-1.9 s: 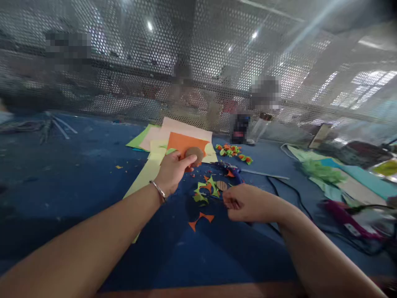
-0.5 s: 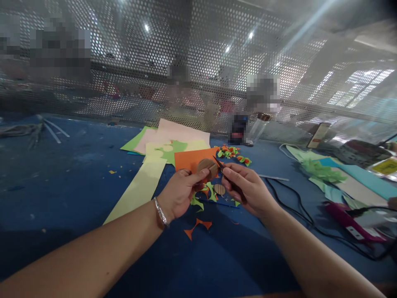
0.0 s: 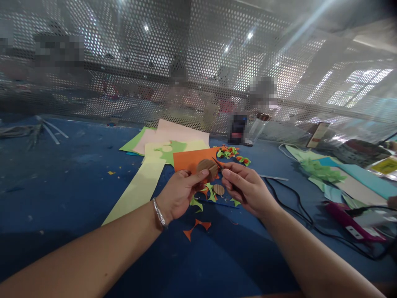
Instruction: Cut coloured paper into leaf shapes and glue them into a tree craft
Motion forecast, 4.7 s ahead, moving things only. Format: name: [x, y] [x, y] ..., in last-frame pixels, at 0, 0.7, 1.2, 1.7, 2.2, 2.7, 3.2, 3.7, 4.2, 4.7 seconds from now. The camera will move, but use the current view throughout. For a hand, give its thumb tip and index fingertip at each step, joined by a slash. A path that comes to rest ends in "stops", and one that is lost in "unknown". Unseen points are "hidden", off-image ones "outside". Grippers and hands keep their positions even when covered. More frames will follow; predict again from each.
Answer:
large brown cardboard disc: [208, 170] [208, 170] [207, 170] [205, 170] [205, 171] [205, 172] [204, 174] [204, 177] [205, 179] [206, 181]
orange paper sheet: [192, 161] [192, 160] [194, 156] [195, 154] [196, 153] [196, 153] [199, 153] [201, 157] [203, 158] [205, 159]
small dark snips: [222, 168] [223, 169] [223, 169] [222, 170] [222, 171] [221, 172] [220, 174] [221, 179] stops
left hand: [213, 171]/[211, 174] [213, 172]/[212, 174] [212, 171]/[209, 171] [210, 171]/[209, 167] [208, 171]/[209, 168] [209, 172]/[210, 170] [209, 173]/[210, 172] [208, 179]/[210, 179] [208, 181]/[211, 178] [212, 183]/[216, 181]
right hand: [223, 170]/[220, 173] [224, 171]/[222, 175] [225, 172]/[222, 174] [223, 173]/[222, 177] [223, 174]/[222, 179] [222, 174]/[222, 180] [222, 176]/[221, 181] [222, 181]/[223, 186] [223, 183]/[225, 188] [223, 184]/[225, 189]

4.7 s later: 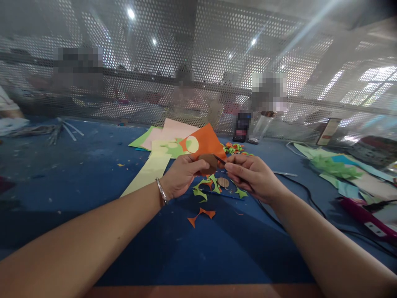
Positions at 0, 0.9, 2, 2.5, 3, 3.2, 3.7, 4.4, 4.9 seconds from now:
orange paper sheet: [207, 142] [212, 141] [216, 142] [218, 144] [220, 145] [221, 144] [223, 145] [225, 148] [225, 149]
left hand: [213, 165]/[218, 163] [212, 167]/[216, 165] [212, 166]/[213, 161] [212, 167]/[214, 163] [212, 167]/[213, 164] [212, 167]/[209, 160] [208, 164]/[201, 152] stops

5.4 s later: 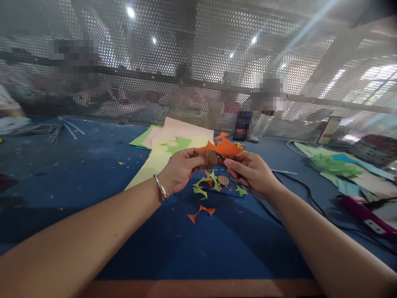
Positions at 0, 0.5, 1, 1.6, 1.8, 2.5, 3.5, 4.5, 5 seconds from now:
orange paper sheet: [225, 148] [227, 146] [227, 147] [228, 148] [227, 148] [219, 152] [216, 165] [217, 173] [217, 174]
right hand: [224, 161]/[230, 171] [224, 160]/[227, 169] [225, 161]/[225, 168] [225, 161]/[226, 169] [226, 161]/[228, 170] [226, 161]/[223, 167] stops

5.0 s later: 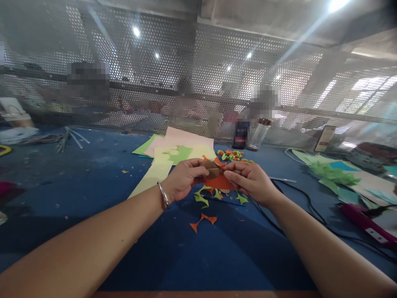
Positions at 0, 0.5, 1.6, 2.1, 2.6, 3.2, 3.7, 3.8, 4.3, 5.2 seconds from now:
orange paper sheet: [219, 182] [221, 196] stops
right hand: [224, 173]/[223, 176] [224, 167]/[222, 170] [223, 166]/[225, 171] [224, 167]/[223, 175] [224, 168]/[226, 178] [224, 167]/[224, 179] [224, 168]/[225, 180] [224, 168]/[225, 180] [224, 168]/[228, 181] [223, 171]/[230, 183]

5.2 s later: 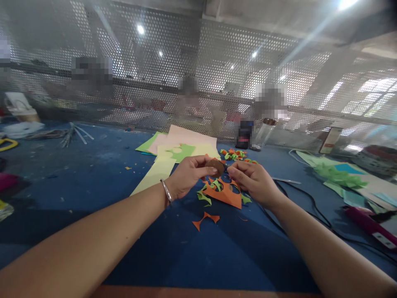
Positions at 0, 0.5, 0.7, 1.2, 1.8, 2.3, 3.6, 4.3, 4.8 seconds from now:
large brown cardboard disc: [215, 168] [215, 170] [215, 171] [215, 172] [214, 172] [213, 172] hidden [189, 204] [189, 204]
orange paper sheet: [225, 195] [225, 195] [225, 195] [225, 195] [225, 195] [225, 195] [225, 195] [215, 178] [212, 166]
small dark snips: [228, 168] [227, 168] [227, 168] [226, 168] [226, 169] [225, 169] [230, 167] [233, 167] [227, 182]
left hand: [220, 172]/[219, 168] [221, 173]/[221, 170] [221, 175]/[221, 171] [220, 177]/[221, 173] [216, 177]/[219, 174] [215, 178]/[218, 176] [198, 184]/[198, 179] [207, 171]/[211, 174] [196, 156]/[202, 155]
right hand: [228, 169]/[234, 181] [228, 170]/[234, 182] [227, 171]/[233, 181] [227, 172]/[231, 182] [227, 173]/[232, 182] [226, 174]/[232, 183] [228, 171]/[236, 177] [227, 170]/[237, 176] [227, 188]/[231, 186]

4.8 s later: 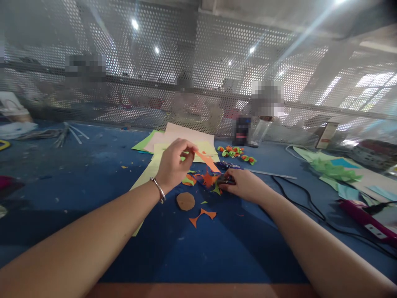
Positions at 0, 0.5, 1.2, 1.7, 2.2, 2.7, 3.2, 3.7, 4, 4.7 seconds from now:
orange paper sheet: [207, 163] [204, 184] stops
small dark snips: [223, 179] [233, 163] [224, 171] [223, 174] [222, 173] [222, 175] [227, 163] [224, 168] [230, 157] [232, 155]
small brown cardboard disc: [223, 185] hidden hidden hidden hidden hidden [221, 170] [217, 178] [221, 168] [223, 165]
green paper with scalloped cutouts: [179, 151] [179, 151] [179, 151] [179, 151] [179, 151] [178, 151] [187, 146] [191, 173] [205, 155] [215, 159]
left hand: [190, 154]/[197, 152] [174, 159]/[174, 154] [177, 160]/[171, 156] [177, 160]/[171, 153] [181, 159]/[168, 152] [179, 155]/[174, 154] [184, 144]/[190, 143] [188, 159]/[193, 162] [188, 118]/[202, 120] [225, 159]/[227, 162]
right hand: [223, 185]/[227, 183] [229, 166]/[235, 168] [219, 177]/[222, 178] [216, 180]/[218, 181] [215, 181]/[217, 182] [214, 180]/[218, 181] [223, 167]/[222, 169] [219, 174]/[218, 177] [224, 164]/[224, 168] [225, 162]/[226, 165]

